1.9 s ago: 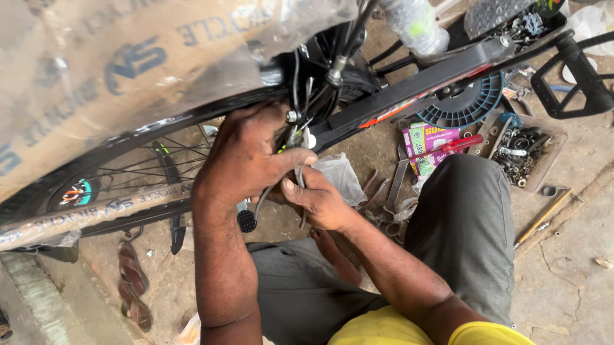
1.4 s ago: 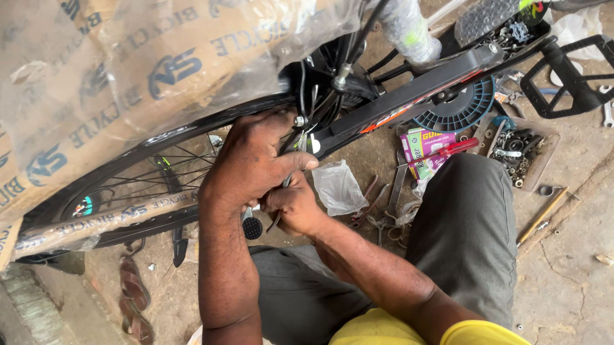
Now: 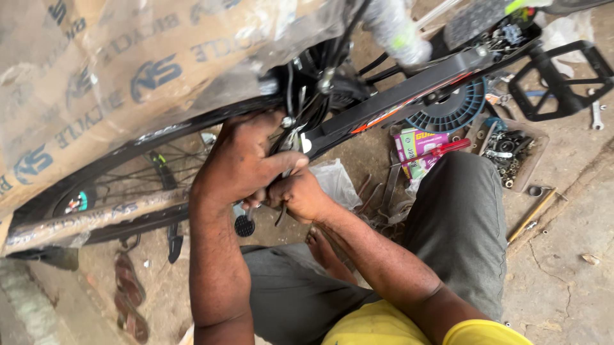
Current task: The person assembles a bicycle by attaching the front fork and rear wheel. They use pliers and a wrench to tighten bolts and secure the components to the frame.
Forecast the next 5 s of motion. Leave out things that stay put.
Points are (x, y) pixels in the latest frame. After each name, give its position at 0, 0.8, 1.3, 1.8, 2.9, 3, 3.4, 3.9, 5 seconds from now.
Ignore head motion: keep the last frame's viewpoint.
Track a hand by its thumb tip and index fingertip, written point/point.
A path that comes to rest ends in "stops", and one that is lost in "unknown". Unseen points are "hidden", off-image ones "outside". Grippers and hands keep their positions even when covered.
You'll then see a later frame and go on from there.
metal pliers: (286, 163) (365, 247) stops
red-handled screwdriver: (437, 152) (437, 152) (437, 152) (429, 164) hidden hidden (453, 270) hidden hidden
left hand: (296, 163)/(296, 126) (295, 167)/(278, 149) unknown
right hand: (268, 199)/(264, 192) (374, 212)/(374, 211) (400, 184)/(397, 176) (388, 169)/(383, 163) (476, 236)/(477, 234) (467, 235)/(469, 233) (437, 224)/(441, 223) (420, 224)/(427, 225) (354, 245)/(346, 228)

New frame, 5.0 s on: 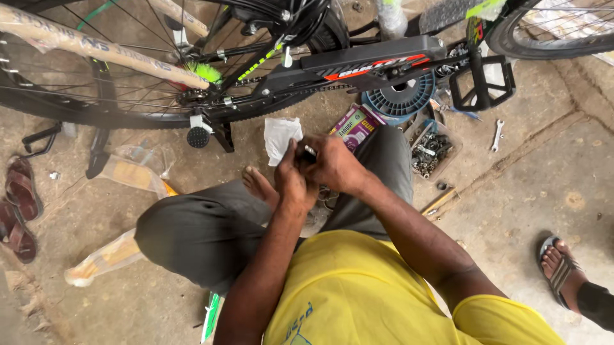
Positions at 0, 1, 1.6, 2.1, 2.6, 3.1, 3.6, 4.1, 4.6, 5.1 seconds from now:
red-handled screwdriver: hidden hidden hidden hidden (357, 143) (331, 128) (305, 114) (301, 108) (297, 130) (309, 114)
left hand: (289, 144)/(302, 144) (282, 59)/(276, 38) (285, 66)/(279, 44) (285, 61)/(278, 43) (285, 106)/(295, 91) (266, 78)/(268, 67) (263, 42)/(273, 45) (265, 61)/(277, 36) (286, 80)/(281, 61) (265, 64)/(268, 56)
right hand: (305, 167)/(303, 152) (287, 46)/(299, 40) (288, 42)/(299, 36) (291, 42)/(317, 46) (299, 129)/(291, 113) (303, 99)/(308, 101) (313, 62)/(315, 72) (308, 53)/(309, 59) (298, 68)/(297, 79) (307, 46)/(301, 52)

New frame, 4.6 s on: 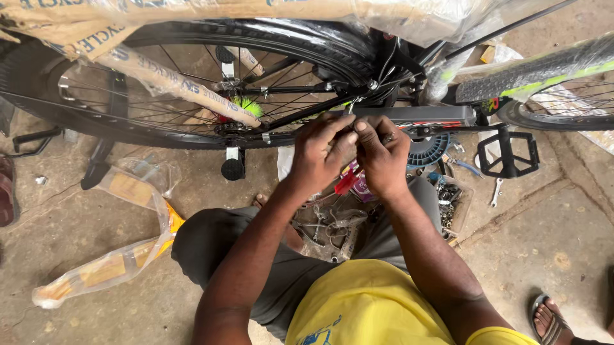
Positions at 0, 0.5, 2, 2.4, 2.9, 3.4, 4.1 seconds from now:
red-handled screwdriver: (349, 178) (366, 167) (359, 188) (368, 137) (364, 128) (363, 158) (363, 191)
left hand: (353, 133)/(351, 115) (326, 111)/(328, 104) (339, 124)/(328, 108) (345, 100)/(332, 89) (346, 96)/(345, 87) (343, 90)/(336, 81) (362, 100)/(351, 102)
right hand: (361, 122)/(357, 130) (380, 106)/(371, 109) (382, 132)/(378, 138) (374, 102)/(375, 100) (368, 102)/(370, 98) (375, 119)/(374, 119) (353, 156)/(350, 156)

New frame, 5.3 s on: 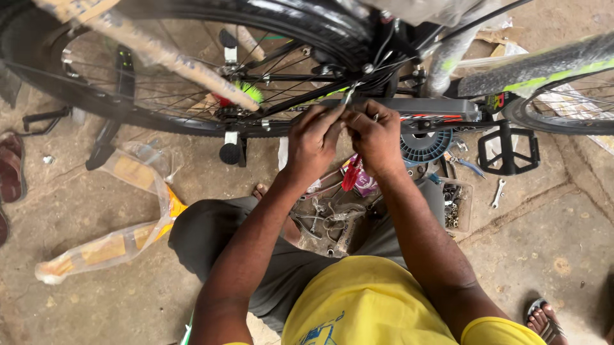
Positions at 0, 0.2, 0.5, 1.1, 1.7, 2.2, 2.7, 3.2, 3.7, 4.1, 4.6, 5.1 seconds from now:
red-handled screwdriver: (353, 171) (347, 172) (340, 158) (343, 144) (388, 212) (435, 154) (431, 143) (439, 139) (422, 151) (414, 149) (414, 154) (420, 147)
left hand: (340, 121)/(341, 104) (338, 105)/(338, 97) (338, 85)/(343, 77) (345, 83)/(347, 75) (321, 97)/(325, 94) (356, 85)/(348, 93) (351, 89)/(349, 92) (348, 89)/(347, 93) (346, 98)/(346, 101) (349, 97)/(350, 99) (351, 99)/(352, 102) (349, 91)/(352, 94)
right hand: (348, 112)/(347, 119) (355, 104)/(354, 115) (377, 89)/(372, 82) (382, 93)/(374, 86) (371, 238)/(372, 226) (411, 196)/(430, 168) (396, 187)/(414, 166) (399, 184)/(414, 167) (397, 188)/(395, 171) (400, 179)/(390, 174) (404, 173)/(397, 174) (397, 180)/(400, 167)

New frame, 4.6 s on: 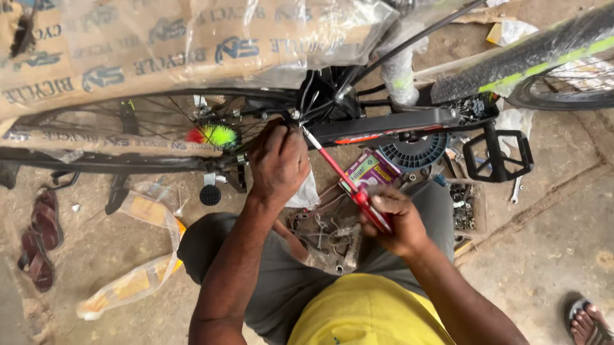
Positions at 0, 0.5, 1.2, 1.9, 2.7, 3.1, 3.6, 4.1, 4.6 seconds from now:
metal pliers: (315, 240) (315, 240) (315, 240) (315, 240) hidden hidden (336, 222) (373, 168) (341, 140)
red-handled screwdriver: (353, 190) (351, 180) (341, 188) (336, 196) (353, 185) stops
left hand: (297, 130)/(296, 134) (291, 124)/(293, 127) (292, 123)/(292, 123) (283, 132)/(278, 125) (278, 144)/(289, 147) (284, 139)/(284, 129) (294, 124)/(282, 118) (297, 122)/(291, 122) (300, 122)/(295, 120)
right hand: (373, 191)/(369, 192) (366, 200)/(370, 185) (365, 195)/(350, 195) (355, 209)/(343, 201) (308, 238)/(304, 231) (291, 239)/(289, 233) (350, 230)/(343, 217) (406, 206)/(399, 180) (387, 165)/(384, 131)

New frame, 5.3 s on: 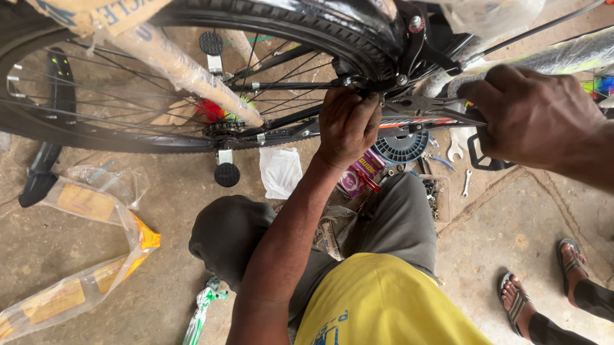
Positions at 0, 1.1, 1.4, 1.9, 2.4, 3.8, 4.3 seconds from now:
metal pliers: (434, 108) (440, 126) (435, 117) (430, 113) (434, 110) (418, 177) (457, 167)
right hand: (492, 110)/(473, 92) (462, 150)/(460, 141) (456, 144)/(463, 141) (450, 142)/(463, 134) (457, 140)/(454, 112) (441, 181)/(429, 179) (475, 218)/(460, 187)

